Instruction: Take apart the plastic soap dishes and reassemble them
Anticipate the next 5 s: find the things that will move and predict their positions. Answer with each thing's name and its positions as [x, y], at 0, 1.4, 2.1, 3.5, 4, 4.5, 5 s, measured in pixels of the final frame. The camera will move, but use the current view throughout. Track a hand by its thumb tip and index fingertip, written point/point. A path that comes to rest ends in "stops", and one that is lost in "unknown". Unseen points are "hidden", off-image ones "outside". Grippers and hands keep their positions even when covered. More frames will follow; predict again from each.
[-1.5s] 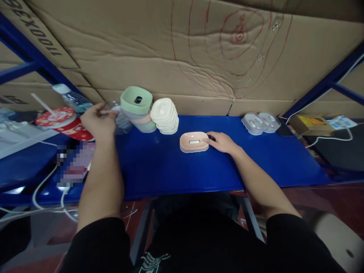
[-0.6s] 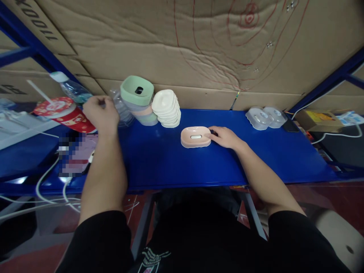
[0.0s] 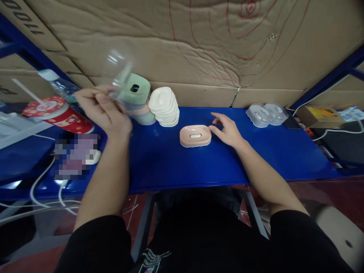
pink soap dish: [195, 136] [195, 137] [215, 121] [241, 116] stops
clear soap dish lid: hidden [196, 133] [216, 119] [243, 114] stops
cream soap dish base: [161, 98] [161, 98] [161, 98] [160, 96] [194, 117] [191, 139] [189, 141]
green slotted soap tray: [135, 88] [135, 88] [135, 88] [135, 88] [135, 88] [135, 88] [127, 79]
right hand: [208, 127]/[209, 114] [201, 141]/[206, 132] [211, 131]/[218, 114] [207, 138]/[210, 124] [220, 121]/[217, 113] [202, 142]/[201, 135] [202, 144]/[200, 137]

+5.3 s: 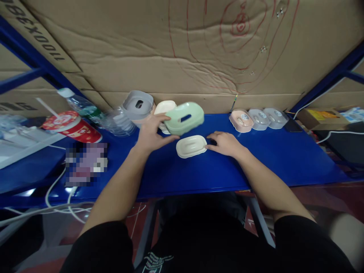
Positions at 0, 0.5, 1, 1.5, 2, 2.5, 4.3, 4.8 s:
cream soap dish base: [191, 146] [197, 154] hidden hidden hidden hidden hidden hidden
green slotted soap tray: [184, 118] [194, 142] stops
clear soap dish lid: hidden hidden hidden hidden [120, 117] [141, 98] [195, 138] [196, 137]
left hand: [178, 135]/[168, 118] [186, 157]/[185, 141] [187, 153]/[189, 139] [109, 110]/[104, 104] [114, 114]/[111, 115] [140, 115]/[127, 117] [193, 143]/[191, 134] [193, 142]/[189, 130]
right hand: [205, 146]/[207, 140] [211, 136]/[209, 128] [205, 143]/[203, 130] [205, 144]/[203, 130] [205, 149]/[203, 129] [203, 148]/[203, 127] [205, 139]/[206, 133] [206, 137]/[205, 128]

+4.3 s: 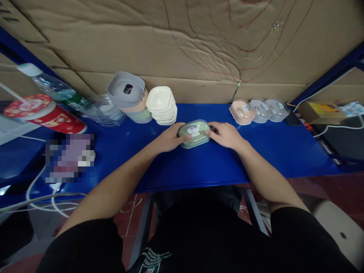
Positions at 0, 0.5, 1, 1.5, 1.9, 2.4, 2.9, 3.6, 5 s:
green slotted soap tray: [194, 135] [194, 135] [193, 134] [219, 114] [223, 110] stops
clear soap dish lid: [194, 131] [194, 131] [193, 130] [220, 111] [225, 108] stops
cream soap dish base: [159, 99] [159, 99] [159, 99] [159, 99] [159, 99] [159, 100] [192, 129] [192, 138] [195, 143]
gray slotted soap tray: [126, 89] [126, 89] [126, 89] [126, 89] [126, 89] [126, 89] [126, 89] [125, 88] [198, 125]
left hand: [191, 137]/[189, 127] [191, 135]/[186, 122] [190, 133]/[186, 122] [187, 130]/[182, 118] [176, 122]/[168, 107] [165, 117]/[160, 108] [183, 139]/[182, 132] [134, 104]/[125, 102] [189, 126]/[183, 134]
right hand: [204, 132]/[205, 126] [205, 130]/[204, 120] [203, 130]/[201, 118] [211, 125]/[218, 111] [215, 123]/[221, 120] [204, 134]/[206, 123] [211, 123]/[211, 107] [199, 145]/[193, 135] [212, 119]/[212, 119]

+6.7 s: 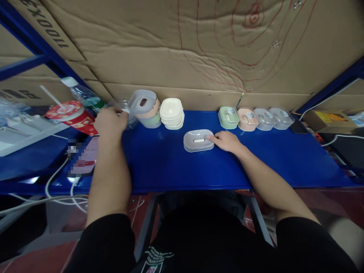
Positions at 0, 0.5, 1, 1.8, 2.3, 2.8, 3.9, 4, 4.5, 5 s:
gray slotted soap tray: [198, 140] [198, 140] [199, 140] [199, 141] [200, 135] [211, 118] stops
clear soap dish lid: [121, 108] [125, 109] [122, 81] [199, 135] [200, 131] [211, 115] stops
cream soap dish base: [171, 108] [171, 108] [171, 108] [171, 108] [171, 108] [171, 108] [198, 135] [196, 143] stops
gray slotted soap tray: [142, 102] [142, 102] [142, 102] [142, 102] [142, 102] [142, 102] [142, 102] [142, 102] [143, 99] [165, 117]
left hand: [127, 114]/[124, 116] [123, 113]/[122, 114] [123, 96]/[109, 98] [193, 133]/[192, 129] unknown
right hand: [205, 136]/[216, 146] [205, 136]/[216, 145] [211, 129]/[216, 134] [202, 146]/[208, 127] [208, 135]/[211, 121] [205, 137]/[206, 125] [204, 139]/[203, 127] [200, 150]/[196, 143] [201, 150]/[197, 143] [201, 147]/[197, 135]

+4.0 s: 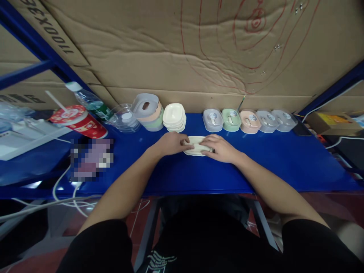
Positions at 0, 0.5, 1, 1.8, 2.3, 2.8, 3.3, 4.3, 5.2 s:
gray slotted soap tray: [146, 105] [146, 103] [168, 120] [200, 145] [198, 145] [198, 144] [198, 145] [201, 145] [205, 147]
clear soap dish lid: hidden hidden hidden hidden [126, 114] [127, 115] [163, 128] [201, 141] [205, 143]
left hand: [192, 145]/[187, 143] [152, 119]/[147, 114] unknown
right hand: [202, 153]/[198, 146] [203, 153]/[200, 146] [204, 150]/[199, 138] [208, 159]/[207, 135] [208, 157]/[205, 133] [208, 157]/[205, 134] [207, 145]/[211, 119] [208, 133]/[216, 147] [212, 132]/[213, 135]

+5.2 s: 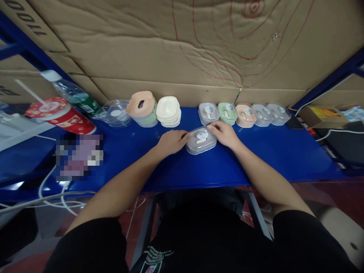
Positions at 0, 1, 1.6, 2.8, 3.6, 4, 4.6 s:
gray slotted soap tray: [201, 142] [201, 144] [201, 143] [283, 137] stops
clear soap dish lid: [201, 138] [201, 141] [201, 140] [284, 134] stops
cream soap dish base: [168, 107] [168, 107] [168, 107] [168, 107] [166, 107] [167, 109] [198, 142]
left hand: [191, 134]/[187, 141] [194, 135]/[190, 139] [192, 133]/[190, 139] [184, 129]/[180, 119] [178, 124]/[171, 113] [172, 121]/[171, 117] [192, 145]/[186, 145]
right hand: [208, 126]/[209, 130] [205, 130]/[205, 130] [205, 131]/[203, 127] [210, 124]/[213, 132] [274, 101]/[267, 110] [258, 104]/[256, 113] [211, 129]/[212, 127]

